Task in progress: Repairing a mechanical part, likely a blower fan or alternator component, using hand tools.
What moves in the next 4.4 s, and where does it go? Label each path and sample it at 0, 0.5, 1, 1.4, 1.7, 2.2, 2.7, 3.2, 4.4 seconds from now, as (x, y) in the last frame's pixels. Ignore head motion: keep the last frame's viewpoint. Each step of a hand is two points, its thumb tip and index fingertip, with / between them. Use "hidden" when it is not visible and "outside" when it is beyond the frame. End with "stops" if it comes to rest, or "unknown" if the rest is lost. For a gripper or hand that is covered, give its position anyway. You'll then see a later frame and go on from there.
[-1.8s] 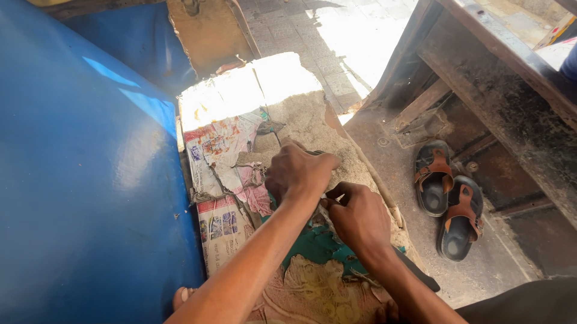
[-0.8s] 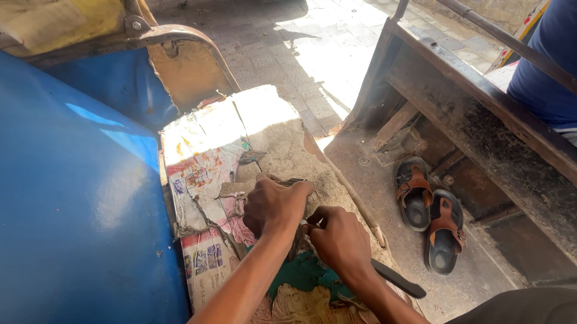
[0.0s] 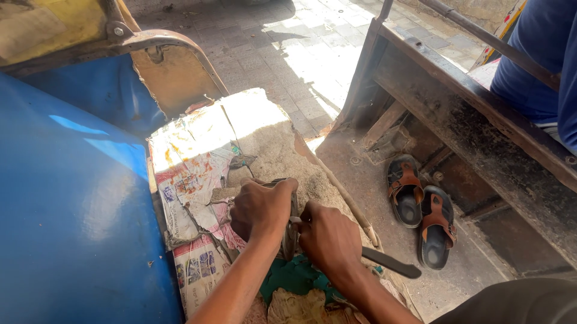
long flat metal file: (356, 248) (352, 246) (341, 255) (347, 242) (347, 251) (350, 244) (362, 239) (362, 233) (355, 241)
left hand: (292, 182)/(267, 198) (294, 183)/(266, 198) (288, 179)/(268, 185) (286, 180)/(264, 189) (285, 181)/(264, 192) (282, 180)/(267, 184) (310, 191)/(292, 183) (309, 187)/(293, 186) (304, 180)/(290, 188)
right hand: (301, 221)/(307, 221) (305, 221)/(311, 221) (297, 220)/(304, 222) (298, 214)/(305, 215) (298, 219)/(306, 220) (301, 212)/(308, 213) (305, 223)/(301, 222) (307, 222)/(302, 223) (305, 230)/(289, 223)

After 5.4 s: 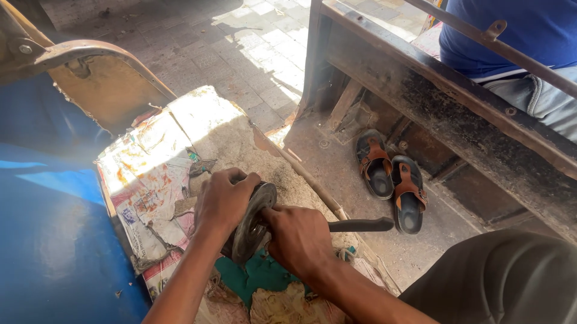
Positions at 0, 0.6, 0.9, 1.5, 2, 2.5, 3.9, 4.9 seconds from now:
long flat metal file: (326, 226) (322, 232) (324, 237) (327, 249) (326, 256) (325, 263) (298, 247) (323, 257)
left hand: (256, 176)/(248, 184) (255, 178)/(245, 185) (254, 176)/(246, 182) (248, 171)/(243, 173) (264, 180)/(252, 187) (262, 176)/(250, 181) (227, 178)/(233, 192) (251, 171)/(251, 182)
right hand: (282, 229)/(267, 223) (270, 234)/(255, 226) (261, 234)/(255, 226) (281, 235)/(271, 229) (262, 235)/(268, 241) (275, 236)/(278, 236) (263, 226)/(279, 241) (270, 217)/(275, 228)

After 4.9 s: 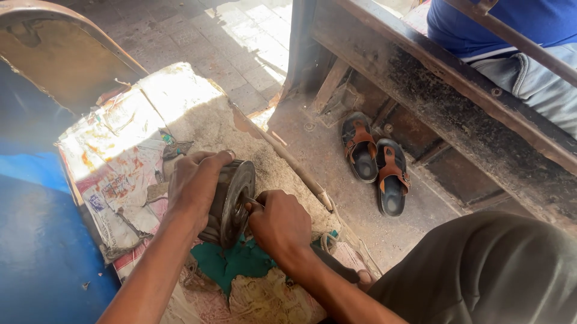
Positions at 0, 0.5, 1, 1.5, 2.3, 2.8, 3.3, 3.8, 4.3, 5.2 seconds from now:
round toothed metal hub: (229, 202) (233, 199) (233, 207) (236, 206) (222, 209) (222, 210) (223, 209) (224, 210) (221, 214) (205, 228)
long flat metal file: (304, 242) (285, 229) (281, 268) (274, 254) (280, 238) (285, 245) (300, 243) (299, 238) (304, 236) (283, 248)
left hand: (229, 155)/(230, 166) (231, 153)/(225, 169) (246, 164)/(230, 171) (249, 168)/(233, 173) (245, 167)/(228, 170) (241, 170)/(228, 173) (243, 169)/(229, 171) (235, 167)/(226, 170) (227, 168)/(224, 169) (222, 178)/(187, 190)
right hand: (250, 203)/(255, 214) (249, 204)/(256, 216) (244, 216)/(250, 227) (240, 221)/(246, 239) (249, 214)/(261, 209) (248, 230)/(255, 232) (257, 222)/(247, 211) (252, 229)/(254, 229) (260, 214)/(262, 218) (219, 239)/(223, 240)

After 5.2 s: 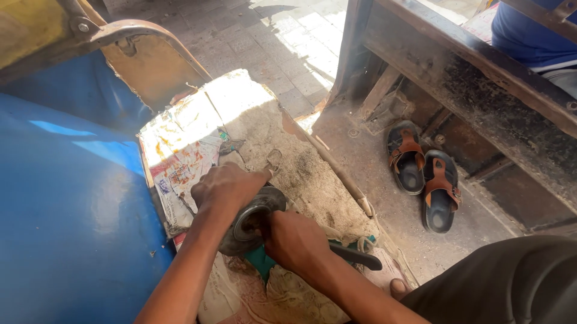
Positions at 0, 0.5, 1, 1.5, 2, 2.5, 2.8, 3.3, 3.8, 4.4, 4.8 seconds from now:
round toothed metal hub: (249, 219) (258, 197) (263, 192) (266, 189) (270, 192) (276, 190) (272, 194) (272, 188) (275, 190) stops
long flat metal file: (320, 246) (339, 224) (334, 228) (337, 218) (337, 213) (327, 241) (332, 242) hidden hidden (320, 237) (335, 251)
left hand: (267, 174)/(235, 183) (265, 151)/(244, 179) (285, 160)/(241, 148) (288, 167)/(270, 156) (283, 147)/(274, 159) (285, 158)/(278, 163) (287, 161)/(275, 169) (287, 160)/(273, 169) (295, 164)/(281, 162) (293, 168)/(283, 165) (292, 165)/(283, 167)
right hand: (261, 230)/(264, 231) (294, 211)/(294, 213) (294, 207)/(291, 208) (293, 216)/(294, 215) (293, 216)/(284, 206) (278, 239)/(267, 229) (283, 221)/(279, 217) (274, 216)/(269, 226) (276, 219)/(272, 229) (276, 219)/(273, 226) (284, 215)/(285, 222)

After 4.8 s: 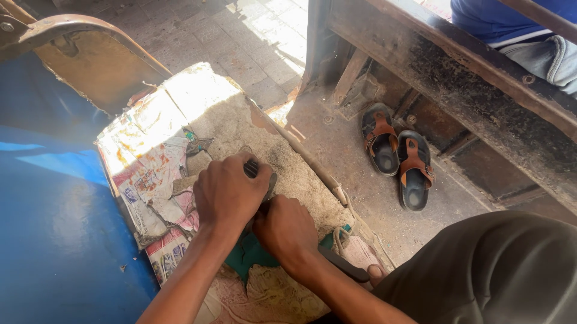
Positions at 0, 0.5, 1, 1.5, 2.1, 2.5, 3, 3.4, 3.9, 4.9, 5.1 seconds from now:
round toothed metal hub: (252, 193) (253, 194) (252, 189) (246, 190) (230, 203) (236, 191) (237, 195) (242, 200) (250, 196) stops
left hand: (264, 164)/(256, 167) (257, 156)/(246, 157) (259, 158)/(251, 162) (258, 158)/(249, 167) (248, 170)/(239, 185) (239, 160)/(233, 167) (230, 153)/(222, 160) (234, 160)/(233, 171) (236, 161)/(233, 171) (226, 164)/(228, 165) (229, 165)/(229, 167)
right hand: (261, 215)/(264, 222) (266, 207)/(269, 211) (267, 217)/(265, 213) (259, 210)/(263, 212) (252, 216)/(258, 211) (264, 212)/(267, 215) (254, 215)/(258, 219) (261, 221)/(261, 223) (262, 220)/(275, 226) (263, 217)/(266, 218) (261, 222)/(266, 216)

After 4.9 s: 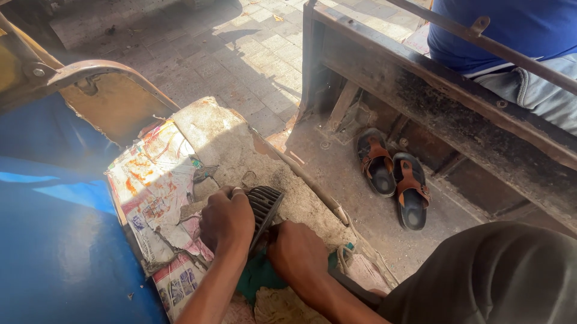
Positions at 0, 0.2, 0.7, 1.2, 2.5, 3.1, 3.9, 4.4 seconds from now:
round toothed metal hub: (258, 217) (258, 220) (262, 217) (262, 213) (261, 211) (266, 210) (258, 210) (245, 223)
long flat metal file: (326, 271) (328, 266) (330, 260) (313, 251) (338, 228) (347, 243) (328, 242) (341, 254)
left hand: (237, 190)/(237, 191) (239, 191)/(238, 193) (246, 191)/(251, 194) (251, 180)/(260, 199) (251, 179)/(251, 205) (270, 184)/(260, 196) (246, 176)/(256, 189) (259, 174)/(239, 197)
right hand: (271, 239)/(274, 241) (270, 244)/(274, 239) (275, 238)/(276, 232) (275, 223)/(275, 224) (298, 225)/(280, 208) (305, 223)/(297, 217) (310, 235)/(295, 222) (290, 253)/(281, 242)

